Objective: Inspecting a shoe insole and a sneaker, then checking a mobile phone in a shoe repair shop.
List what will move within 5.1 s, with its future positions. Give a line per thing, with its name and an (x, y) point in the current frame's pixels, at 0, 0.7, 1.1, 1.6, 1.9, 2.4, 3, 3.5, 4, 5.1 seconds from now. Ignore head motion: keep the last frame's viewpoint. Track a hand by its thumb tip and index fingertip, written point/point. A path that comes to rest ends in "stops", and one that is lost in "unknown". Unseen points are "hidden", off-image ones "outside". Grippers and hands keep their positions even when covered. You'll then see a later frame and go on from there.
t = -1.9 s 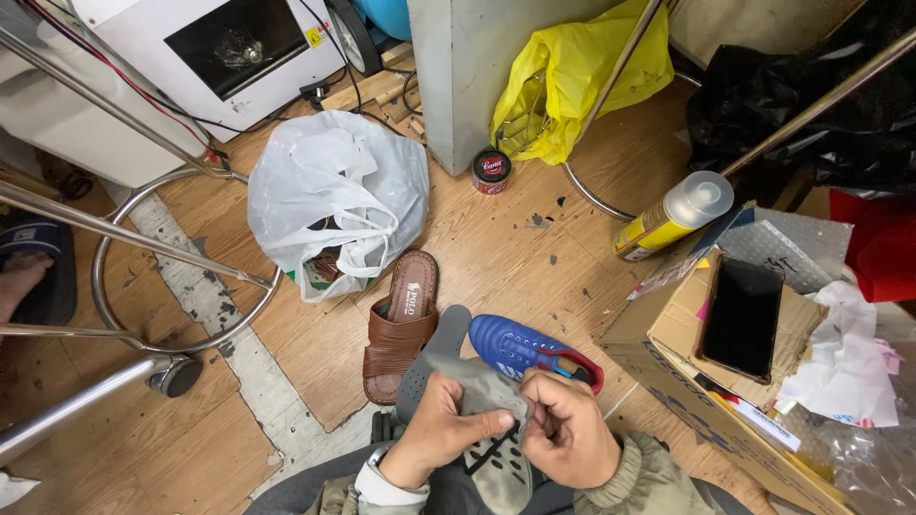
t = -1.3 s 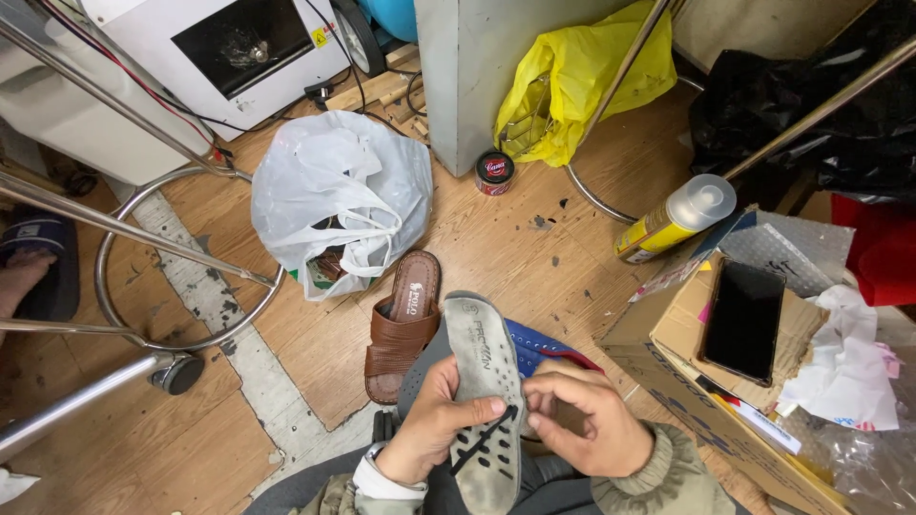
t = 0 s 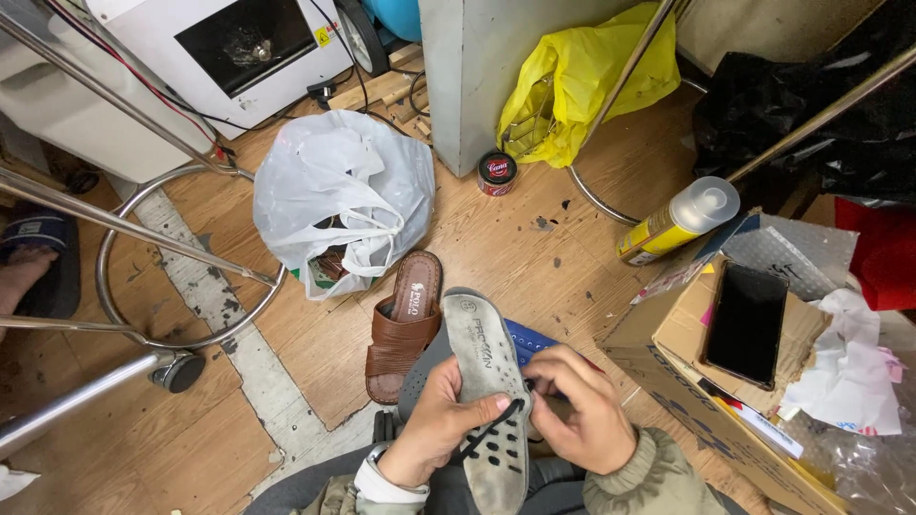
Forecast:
light gray perforated insole: (488, 392) (508, 393) (522, 392) (511, 386) (495, 379) (476, 383) stops
black shoelace: (501, 418) (522, 418) (538, 416) (540, 393) (531, 386) (522, 385) (494, 403) (498, 404) (519, 380) (496, 403)
left hand: (511, 399)/(506, 371) (528, 405)/(530, 365) (540, 407)/(540, 369) (529, 396)/(526, 361) (514, 389)/(509, 360) (491, 395)/(495, 364) stops
right hand: (532, 391)/(525, 375) (549, 392)/(540, 389) (548, 409)/(543, 397) (564, 386)/(556, 372) (569, 389)/(567, 389) (586, 386)/(592, 394) (509, 416)/(518, 396) (520, 393)/(531, 405) (547, 384)/(549, 357) (517, 390)/(525, 399)

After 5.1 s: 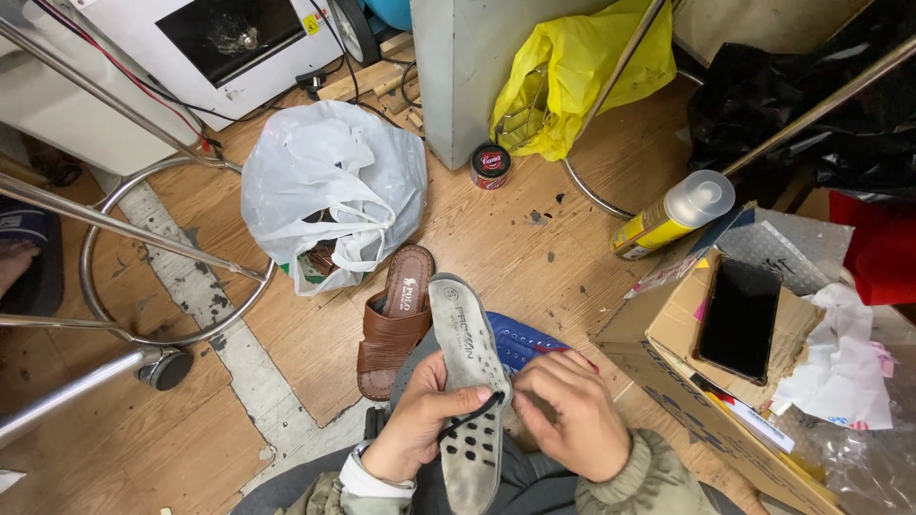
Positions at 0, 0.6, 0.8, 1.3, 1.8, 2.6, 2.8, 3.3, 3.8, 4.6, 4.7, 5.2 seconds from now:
black shoelace: (492, 401) (535, 379) (553, 373) (540, 344) (541, 346) (540, 346) (537, 341) (542, 326) (544, 325) (524, 341) (521, 342) (514, 339)
left hand: (491, 393)/(488, 364) (487, 389)/(484, 360) (484, 402)/(478, 371) (494, 381)/(482, 359) (510, 401)/(502, 387) (496, 371)/(484, 356) (497, 373)/(486, 359) (496, 372)/(498, 365) (493, 376)/(500, 355) (500, 381)/(516, 360) (491, 369)/(511, 357) (485, 363)/(502, 350)
right hand: (514, 388)/(521, 397) (598, 369)/(612, 381) (626, 365)/(627, 372) (510, 395)/(514, 396) (522, 390)/(529, 408) (518, 397)/(521, 394) (510, 394)/(522, 369) (506, 391)/(523, 386) (517, 392)/(517, 398) (517, 385)/(521, 390) (509, 405)/(533, 419) (518, 407)/(520, 412)

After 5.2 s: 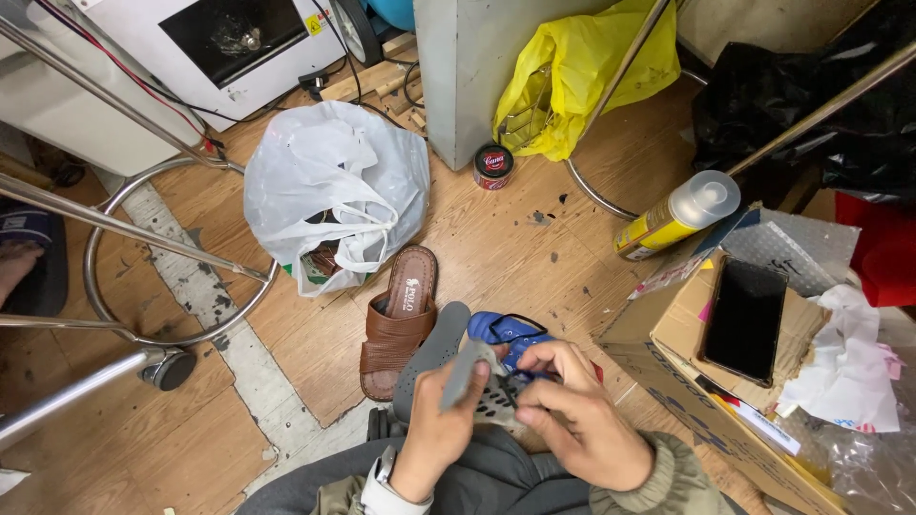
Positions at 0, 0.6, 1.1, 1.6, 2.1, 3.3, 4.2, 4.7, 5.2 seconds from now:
light gray perforated insole: (484, 379) (478, 375) (487, 381) (473, 373) (486, 373) (483, 372) (482, 376) (477, 372) (464, 366)
black shoelace: (517, 340) (508, 339) (509, 375) (517, 397) (476, 333) (462, 332) (519, 384) (518, 394) (535, 372)
left hand: (488, 365)/(505, 351) (488, 367)/(507, 355) (491, 365)/(509, 357) (463, 348)/(463, 378) (495, 372)/(509, 369) (491, 370)/(472, 408) (492, 373)/(471, 409) (467, 350)/(473, 359) (476, 355)/(459, 328)
right hand: (521, 409)/(523, 414) (522, 390)/(531, 391) (527, 402)/(533, 408) (624, 511)/(630, 509) (516, 387)/(520, 392) (516, 378)/(514, 365) (510, 386)/(519, 368) (540, 401)/(542, 410) (526, 383)/(525, 343)

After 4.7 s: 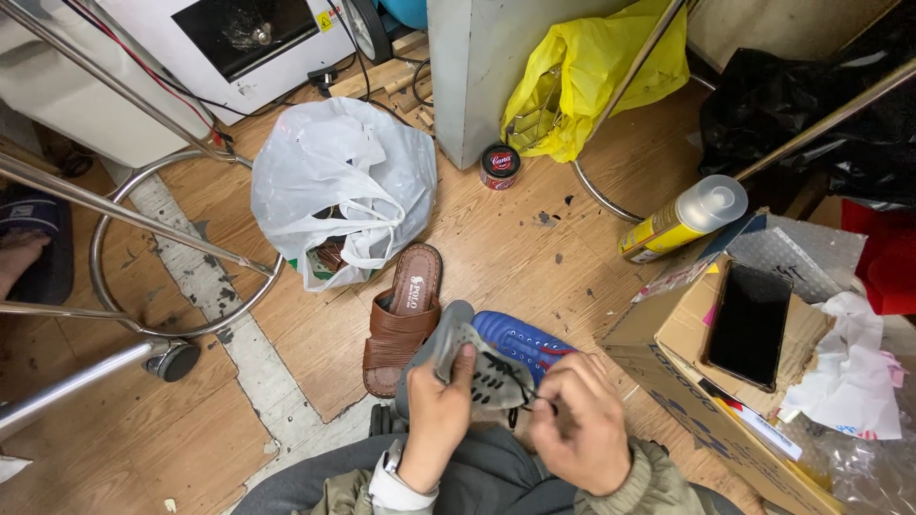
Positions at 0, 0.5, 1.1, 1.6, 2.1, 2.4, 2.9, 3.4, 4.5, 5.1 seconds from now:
light gray perforated insole: (481, 370) (468, 364) (486, 352) (479, 343) (488, 343) (482, 343) (475, 339) (473, 336) (474, 337) (482, 340)
black shoelace: (522, 392) (540, 371) (560, 347) (554, 342) (555, 341) (548, 341) (546, 341) (541, 343) (513, 380) (511, 376)
left hand: (471, 348)/(477, 358) (481, 353)/(463, 327) (497, 373)/(495, 385) (501, 378)/(482, 407) (506, 375)/(496, 392) (502, 371)/(505, 377) (499, 371)/(489, 390) (503, 373)/(482, 397) (503, 373)/(482, 402) (505, 374)/(477, 405)
right hand: (544, 400)/(547, 409) (531, 381)/(530, 342) (515, 385)/(525, 392) (515, 385)/(518, 377) (519, 386)/(527, 384) (508, 392)/(509, 363) (514, 390)/(510, 362) (522, 387)/(511, 375) (514, 382)/(521, 369) (515, 384)/(511, 368)

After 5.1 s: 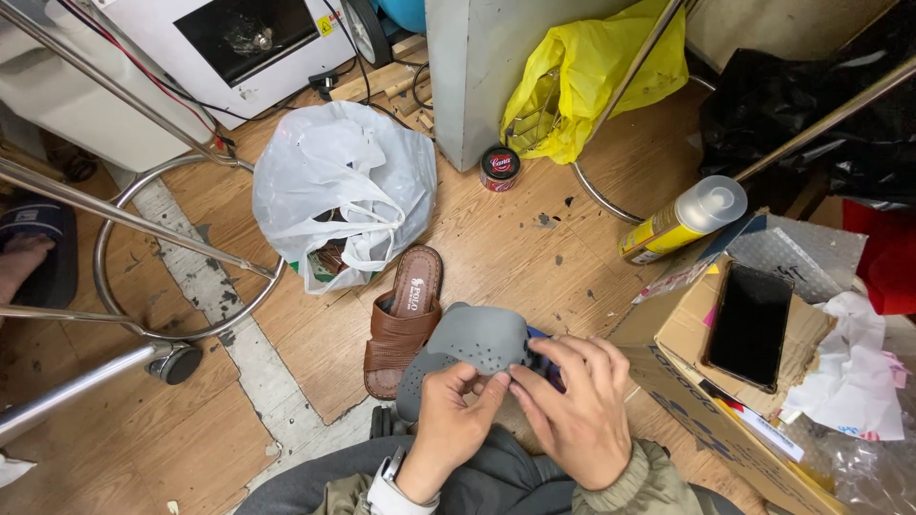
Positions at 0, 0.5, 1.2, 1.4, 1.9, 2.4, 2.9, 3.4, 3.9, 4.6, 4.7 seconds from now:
black shoelace: (512, 378) (512, 398) (516, 389) (537, 373) (517, 384) (548, 360) (516, 388) (517, 379) (517, 384) (575, 308) (572, 308)
left hand: (506, 375)/(479, 407) (502, 374)/(482, 403) (509, 376)/(471, 406) (491, 363)/(456, 397) (490, 364)/(462, 397) (485, 358)/(452, 395) (489, 362)/(460, 395) (498, 366)/(474, 401) (510, 375)/(470, 408) (492, 356)/(495, 372) (488, 354)/(489, 370)
right hand: (517, 385)/(513, 369) (515, 393)/(522, 362) (529, 386)/(531, 384) (592, 387)/(584, 385) (545, 393)/(539, 395) (571, 364)/(574, 332) (538, 412)/(536, 410) (518, 387)/(525, 337) (541, 378)/(536, 390) (520, 396)/(514, 350) (516, 393)/(505, 358)

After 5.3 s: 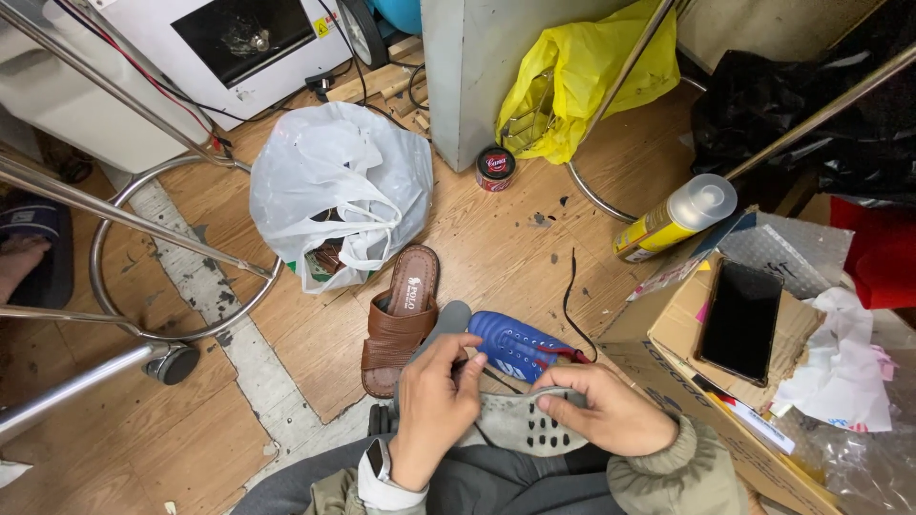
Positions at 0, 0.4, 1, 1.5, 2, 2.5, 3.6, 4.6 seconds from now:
light gray perforated insole: (515, 422) (510, 374) (498, 380) (507, 358) (505, 370) (505, 363) (498, 365) (496, 370)
left hand: (478, 360)/(478, 343) (517, 384)/(515, 369) (506, 388)/(502, 390) (508, 382)/(506, 376) (512, 383)/(506, 387) (523, 400)/(517, 388) (518, 394)/(508, 409) (507, 393)/(494, 395)
right hand: (535, 400)/(534, 406) (532, 379)/(521, 375) (521, 381)/(521, 391) (523, 379)/(524, 386) (525, 381)/(523, 389) (529, 376)/(527, 383) (528, 377)/(529, 384) (516, 389)/(518, 390)

